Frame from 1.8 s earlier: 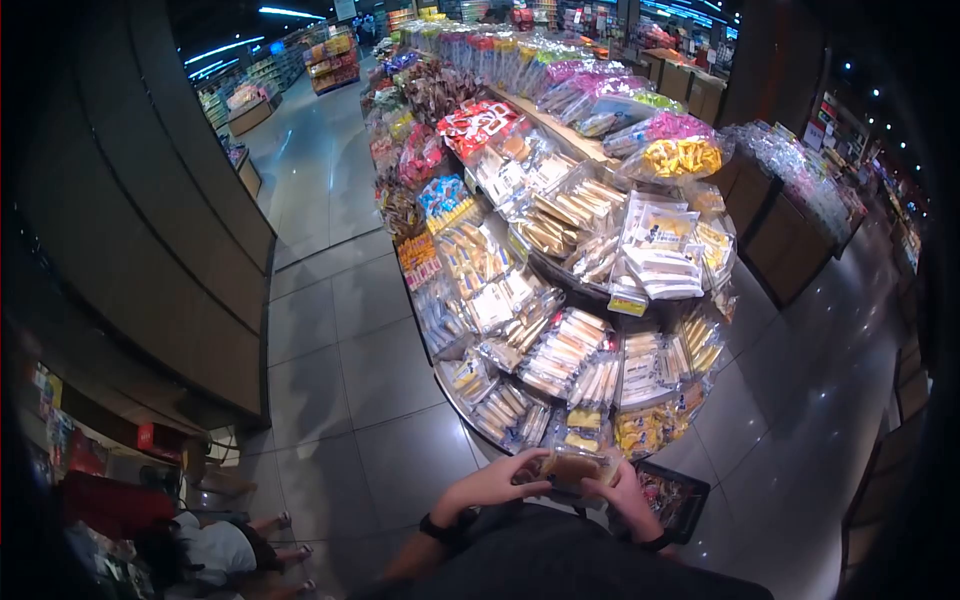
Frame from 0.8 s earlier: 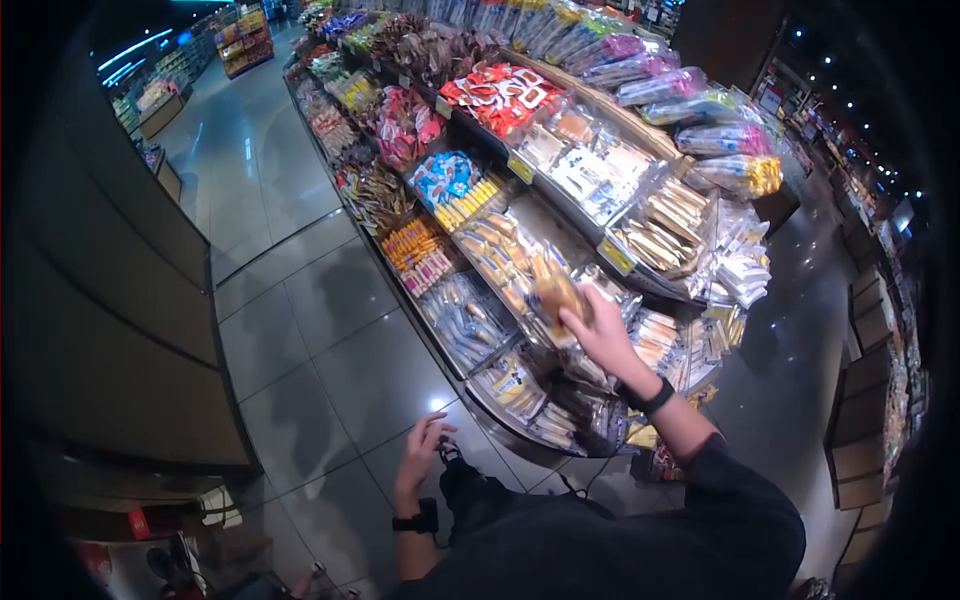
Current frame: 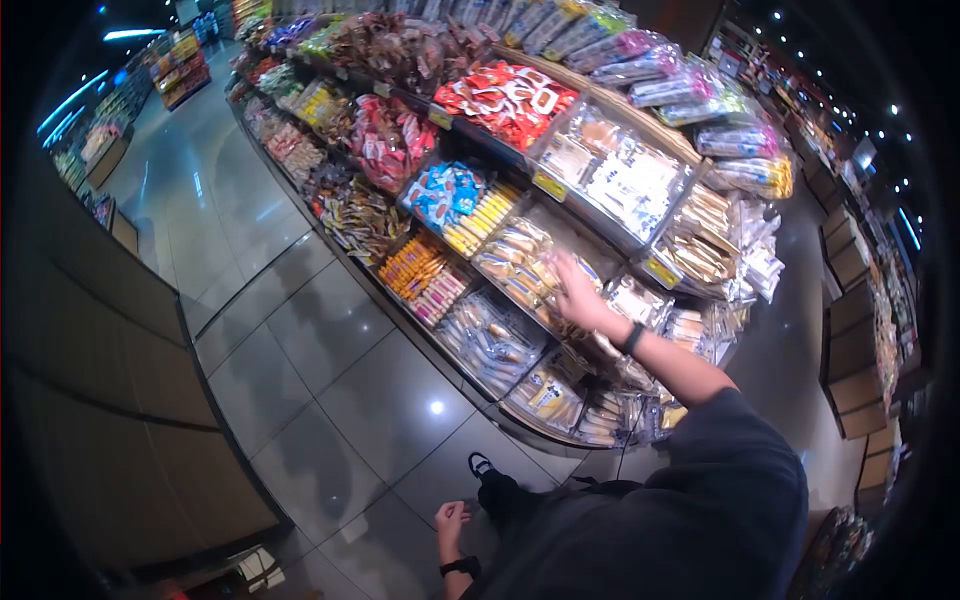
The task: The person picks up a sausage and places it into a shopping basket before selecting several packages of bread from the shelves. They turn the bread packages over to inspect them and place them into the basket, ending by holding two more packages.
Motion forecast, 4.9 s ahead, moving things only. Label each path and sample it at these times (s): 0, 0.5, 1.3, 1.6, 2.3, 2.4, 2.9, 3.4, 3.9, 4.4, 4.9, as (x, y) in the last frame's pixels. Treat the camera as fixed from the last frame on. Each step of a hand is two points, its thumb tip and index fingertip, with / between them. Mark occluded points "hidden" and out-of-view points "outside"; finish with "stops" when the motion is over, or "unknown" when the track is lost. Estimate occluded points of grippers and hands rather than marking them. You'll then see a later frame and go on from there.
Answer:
round bun in clear wrapper: hidden hidden hidden hidden (713, 398) (713, 398) (707, 402) (707, 423) (696, 421) hidden hidden
yellow bread package with blue logo: hidden hidden hidden hidden (675, 439) (675, 439) (675, 439) (675, 439) (676, 432) (697, 438) (696, 444)
left hand: (459, 502)/(463, 503) (542, 505)/(543, 504) (622, 495)/(621, 495) (655, 466)/(647, 468) (705, 417)/(699, 418) (704, 411)/(698, 415) (698, 424)/(685, 413) (693, 435)/(689, 443) (684, 433)/(672, 421) (702, 432)/(695, 431) (707, 438)/(698, 435)
right hand: (563, 294)/(552, 261) (674, 516)/(672, 512) (709, 497)/(705, 498) (718, 452)/(715, 454) (703, 416)/(703, 419) (708, 420)/(707, 423) (699, 409)/(697, 415) (702, 438)/(701, 441) (686, 433)/(686, 430) (710, 429)/(705, 430) (709, 424)/(707, 418)

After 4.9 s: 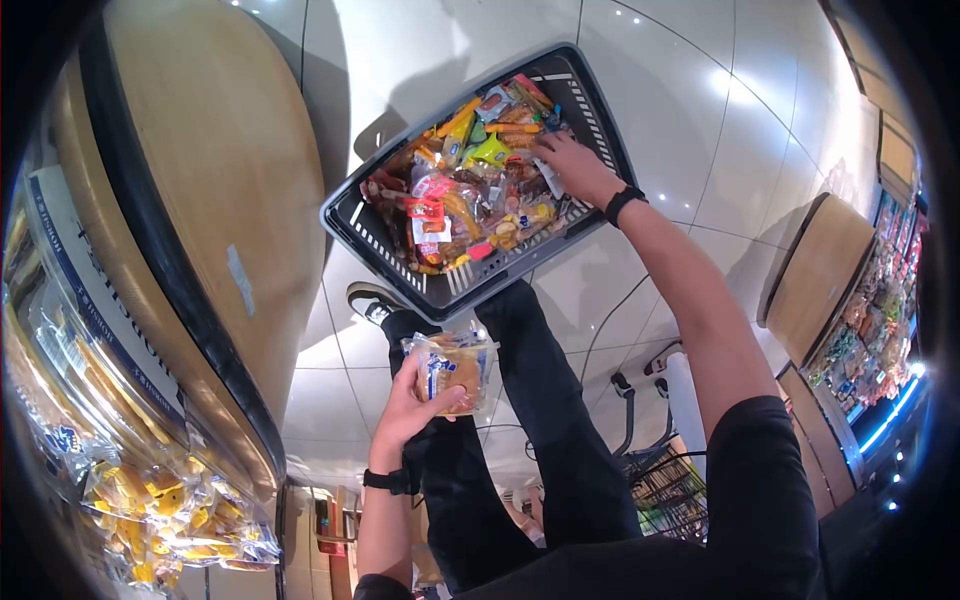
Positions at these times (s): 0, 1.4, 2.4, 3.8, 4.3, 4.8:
yellow bread package with blue logo: (453, 375) (458, 382) (385, 561) outside outside (396, 514)
white packet of toast bread: (552, 169) (567, 217) outside (330, 314) stops
small yellow cake packets: (523, 225) (502, 236) outside outside outside hidden
left hand: (463, 392)/(447, 348) (467, 403)/(451, 361) outside/(382, 587) outside outside (386, 528)/(388, 515)
right hand: (554, 163)/(540, 148) (513, 228)/(508, 219) outside unknown

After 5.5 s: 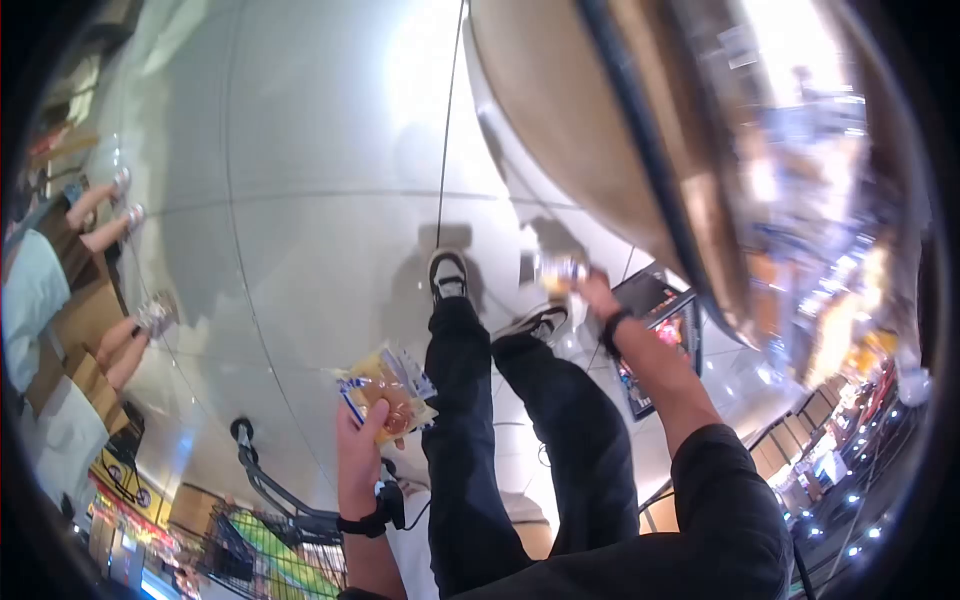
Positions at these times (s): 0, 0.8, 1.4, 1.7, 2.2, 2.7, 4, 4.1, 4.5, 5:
white packet of toast bread: (558, 273) hidden hidden hidden hidden outside hidden hidden hidden hidden

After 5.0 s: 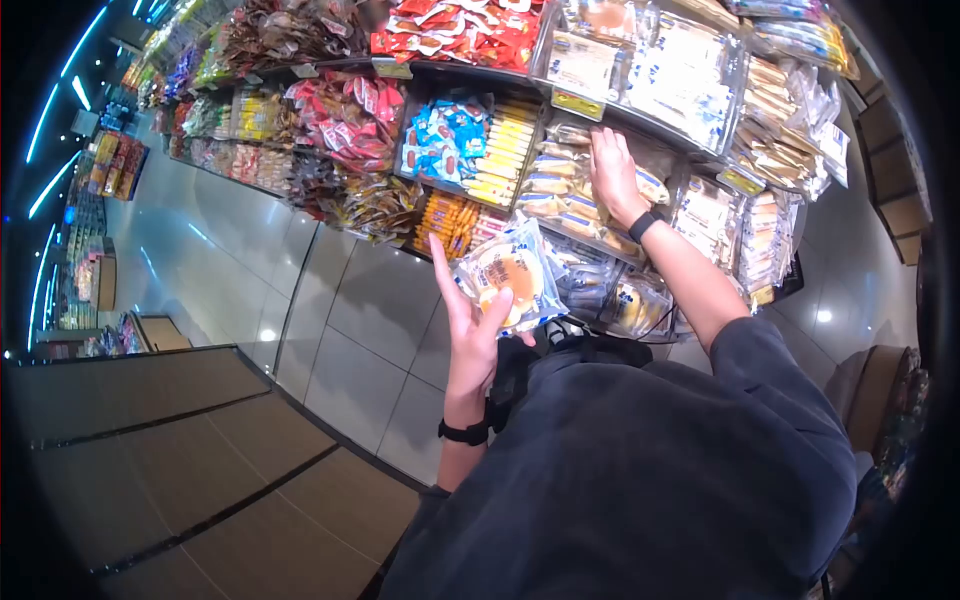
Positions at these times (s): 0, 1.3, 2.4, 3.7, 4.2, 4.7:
round bun in clear wrapper: hidden (508, 236) (486, 292) (696, 440) (777, 405) (805, 390)
round bun in clear wrapper: (510, 279) (568, 276) (570, 354) (735, 465) (856, 444) hidden
left hand: (510, 294)/(434, 243) (488, 215)/(513, 223) (479, 295)/(486, 296) (703, 430)/(688, 440) (783, 393)/(774, 401) (809, 382)/(802, 389)
right hand: (599, 149)/(595, 131) (580, 273)/(586, 257) (580, 359)/(582, 352) (741, 467)/(749, 456) (862, 444)/(862, 437) unknown

